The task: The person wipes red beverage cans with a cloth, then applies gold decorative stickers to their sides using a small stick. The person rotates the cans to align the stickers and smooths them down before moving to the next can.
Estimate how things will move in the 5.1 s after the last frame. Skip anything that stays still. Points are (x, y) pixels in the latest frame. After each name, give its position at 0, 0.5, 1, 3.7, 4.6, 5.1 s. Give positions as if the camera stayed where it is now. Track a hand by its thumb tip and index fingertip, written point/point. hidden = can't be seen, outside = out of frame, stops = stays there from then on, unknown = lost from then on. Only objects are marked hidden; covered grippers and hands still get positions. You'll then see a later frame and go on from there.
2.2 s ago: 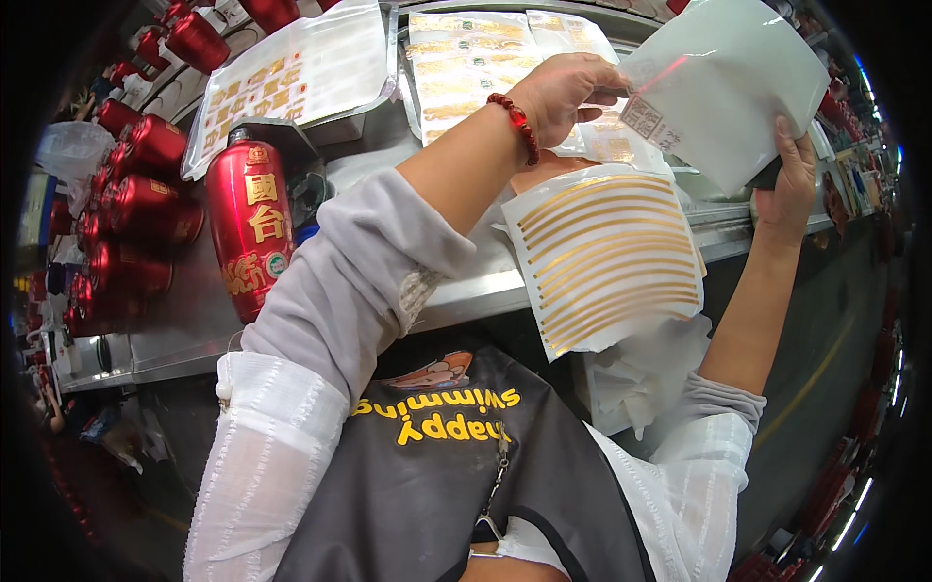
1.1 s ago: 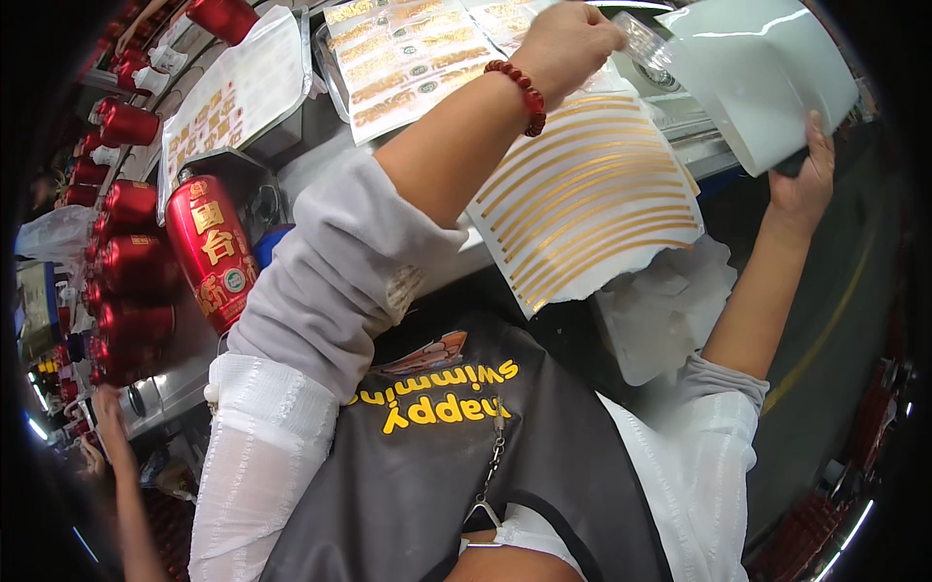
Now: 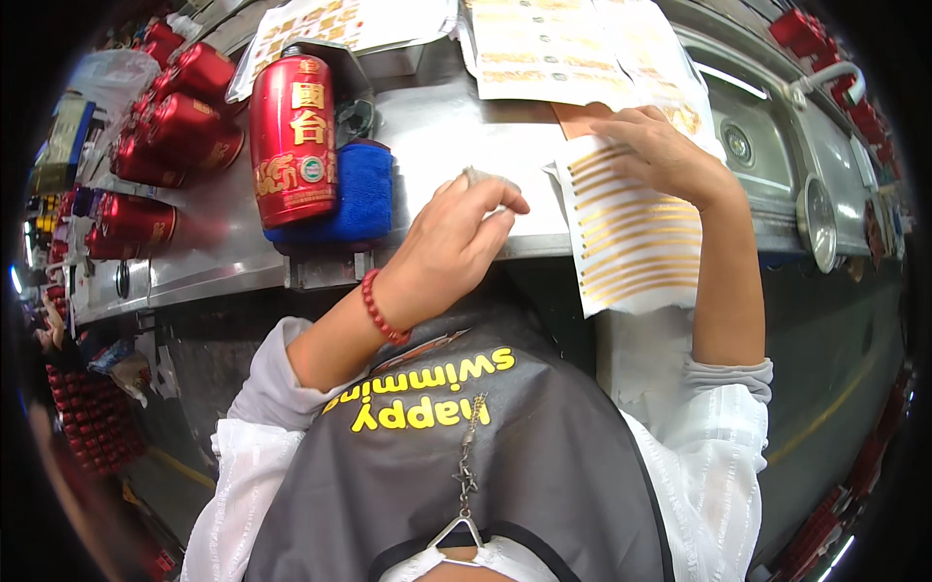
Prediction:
dark green squeegee card: hidden hidden hidden hidden (415, 169) (404, 147)
thin gold sticker strip: hidden hidden (602, 124) (670, 103) hidden hidden
left hand: (504, 217)/(515, 210) (391, 267)/(398, 243) (312, 218)/(252, 171) (557, 211)/(567, 149) (305, 227)/(253, 181) (315, 229)/(256, 185)
right hand: (622, 162)/(599, 127) (621, 143)/(621, 139) (622, 123)/(630, 124) (721, 102)/(729, 113) (395, 210)/(395, 200) (391, 194)/(406, 183)

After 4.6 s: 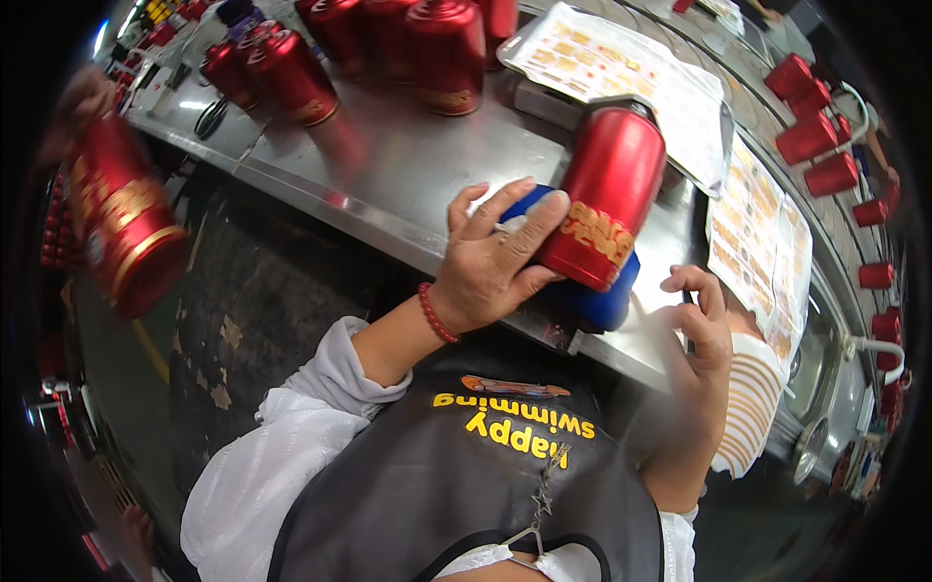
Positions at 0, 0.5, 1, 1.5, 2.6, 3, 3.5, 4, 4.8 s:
red bottle with gold lettering and gold base band: (124, 215) (124, 215) (124, 215) (263, 204) (388, 242) (409, 269) (422, 296) (427, 312) (399, 316)
dark green squeegee card: (687, 320) (681, 289) (700, 234) (698, 237) (738, 321) (590, 285) (467, 322) (481, 296) (489, 314)
left hand: (558, 273)/(561, 200) (555, 276)/(546, 198) (280, 214)/(325, 172) (210, 163)/(304, 109) (366, 173)/(433, 168) (394, 197)/(455, 192) (415, 227)/(471, 228) (418, 248)/(478, 241) (391, 283)/(440, 239)
right hand: (647, 329)/(656, 326) (644, 309)/(657, 309) (658, 274)/(657, 280) (681, 274)/(695, 244) (733, 314)/(750, 288) (577, 285)/(586, 265) (487, 350)/(464, 329) (502, 315)/(493, 290) (477, 289)/(499, 281)

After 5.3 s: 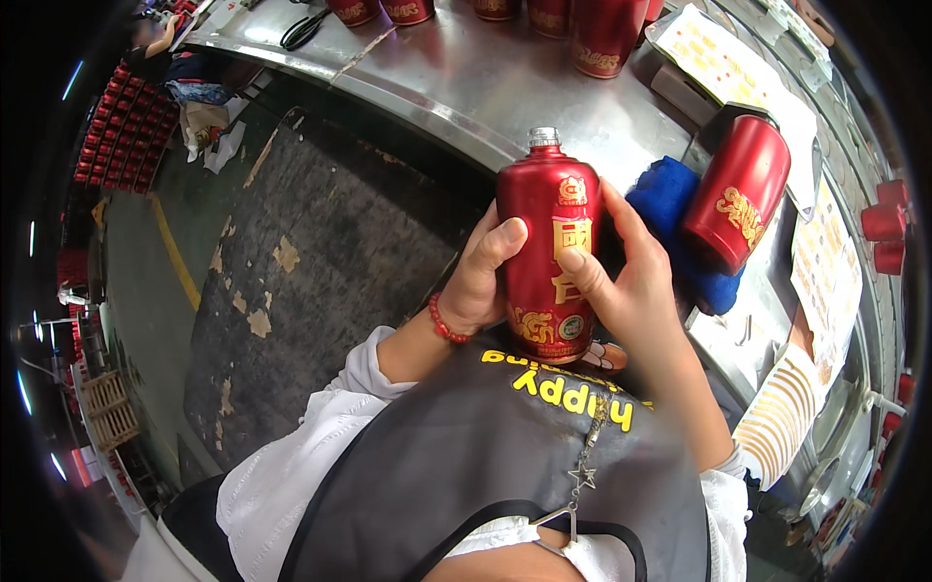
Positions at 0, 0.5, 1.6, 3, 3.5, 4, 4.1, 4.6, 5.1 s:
red bottle with gold lettering and gold base band: (549, 253) (550, 260) hidden (564, 253) (542, 271) (517, 261) (499, 261) (483, 254) (493, 285)
dark green squeegee card: (609, 255) (617, 255) (612, 271) hidden hidden hidden hidden hidden (562, 285)
right hand: (557, 257)/(602, 187) (597, 252)/(601, 200) (612, 256)/(623, 232) (571, 347)/(609, 248) (570, 336)/(590, 231) (566, 320)/(585, 221) (565, 324)/(581, 221) (539, 310)/(542, 231) (559, 276)/(562, 243)

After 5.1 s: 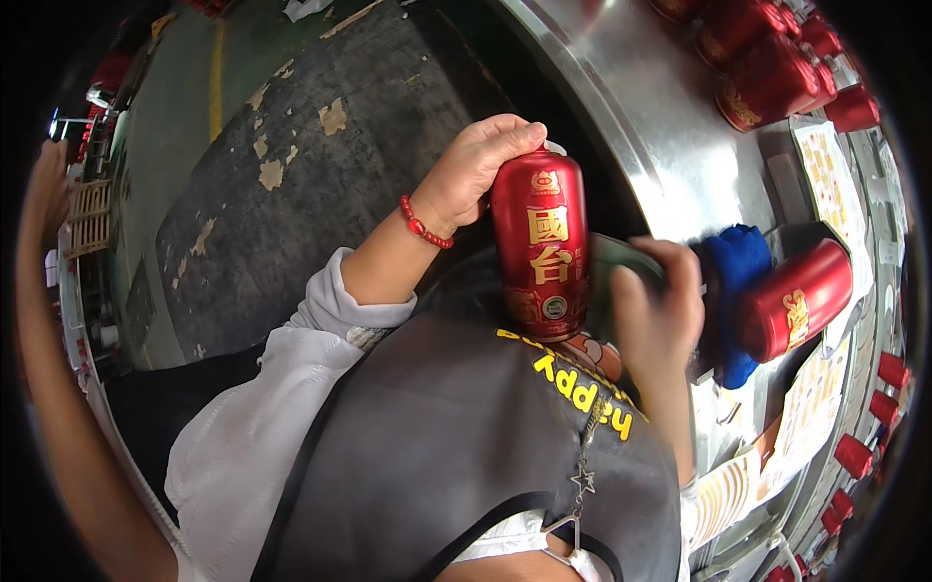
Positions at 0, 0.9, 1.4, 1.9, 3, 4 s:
red bottle with gold lettering and gold base band: (542, 243) (377, 8) outside hidden outside outside
dark green squeegee card: (619, 279) (663, 223) (660, 243) (650, 232) (672, 294) (667, 296)
red bottle with gold lettering: (769, 84) (769, 84) (769, 84) (769, 84) (745, 75) (729, 101)
left hand: (532, 126)/(545, 144) outside outside outside (785, 48)/(780, 43) outside/(760, 22)
right hand: (621, 269)/(639, 240) (657, 225)/(675, 210) (659, 228)/(675, 226) (647, 220)/(663, 211) (672, 287)/(680, 264) (663, 290)/(674, 262)

